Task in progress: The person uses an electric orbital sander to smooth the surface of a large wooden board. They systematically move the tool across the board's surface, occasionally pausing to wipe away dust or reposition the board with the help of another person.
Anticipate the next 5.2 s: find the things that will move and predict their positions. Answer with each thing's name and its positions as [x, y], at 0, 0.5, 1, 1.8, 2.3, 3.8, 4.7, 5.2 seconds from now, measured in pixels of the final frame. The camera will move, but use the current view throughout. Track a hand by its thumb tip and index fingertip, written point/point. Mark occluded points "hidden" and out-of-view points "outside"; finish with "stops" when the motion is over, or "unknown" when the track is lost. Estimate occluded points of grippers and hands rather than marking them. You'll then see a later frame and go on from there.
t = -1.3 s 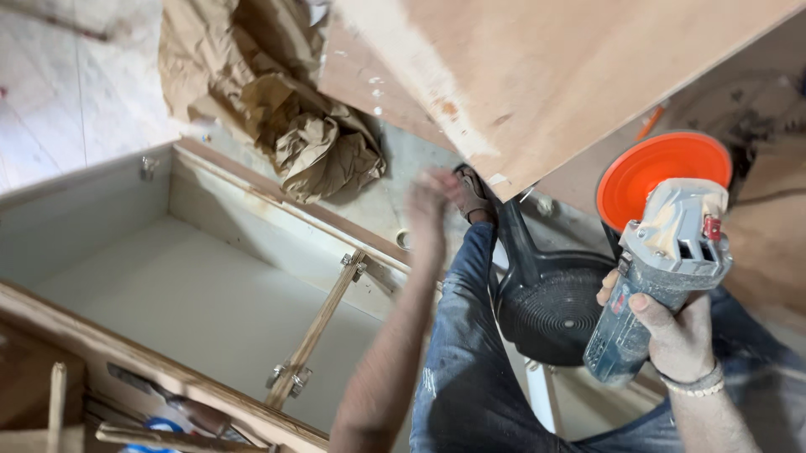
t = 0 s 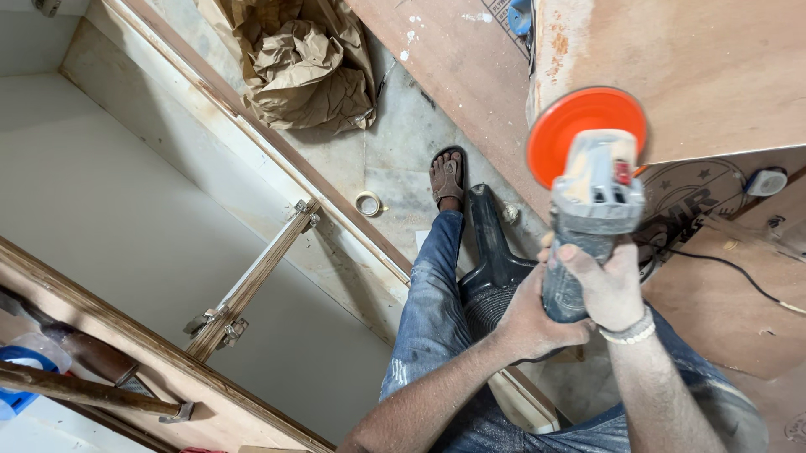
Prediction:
electric sander with orange disc: [592, 201] [609, 226] [666, 216] [595, 229] [631, 230] [713, 242] [794, 262] outside
left hand: [590, 333]/[575, 276] [610, 355]/[597, 300] [649, 350]/[633, 299] [621, 351]/[616, 306] [633, 355]/[628, 312] [689, 370]/[674, 315] [750, 385]/[734, 338] [786, 393]/[763, 334]
right hand: [564, 249]/[561, 228] [581, 271]/[578, 249] [629, 262]/[630, 232] [575, 278]/[574, 260] [606, 275]/[597, 264] [683, 280]/[678, 258] [760, 296]/[757, 274] outside

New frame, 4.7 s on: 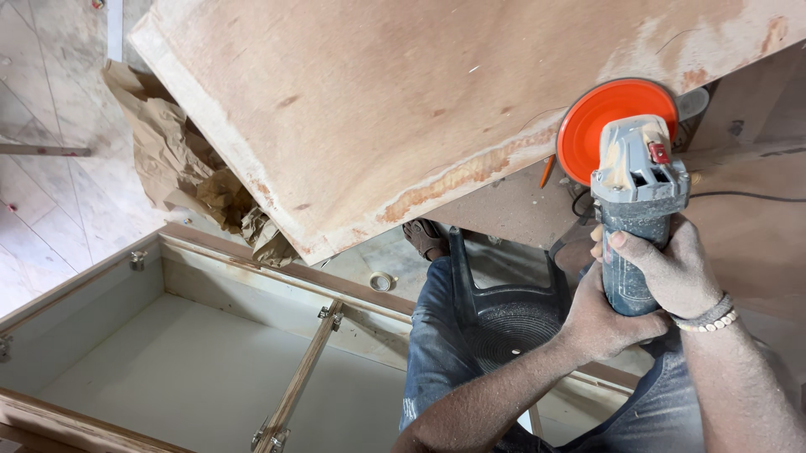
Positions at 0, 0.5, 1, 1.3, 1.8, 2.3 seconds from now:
electric sander with orange disc: [633, 189] [715, 165] [536, 232] [597, 205] [710, 156] [399, 276]
left hand: [670, 324]/[644, 279] [732, 309]/[693, 254] [609, 335]/[603, 310] [649, 318]/[633, 285] [716, 301]/[681, 250] [477, 363]/[475, 339]
right hand: [615, 238]/[611, 217] [688, 214]/[681, 191] [539, 285]/[541, 240] [590, 253]/[580, 239] [690, 208]/[679, 180] [402, 324]/[414, 285]

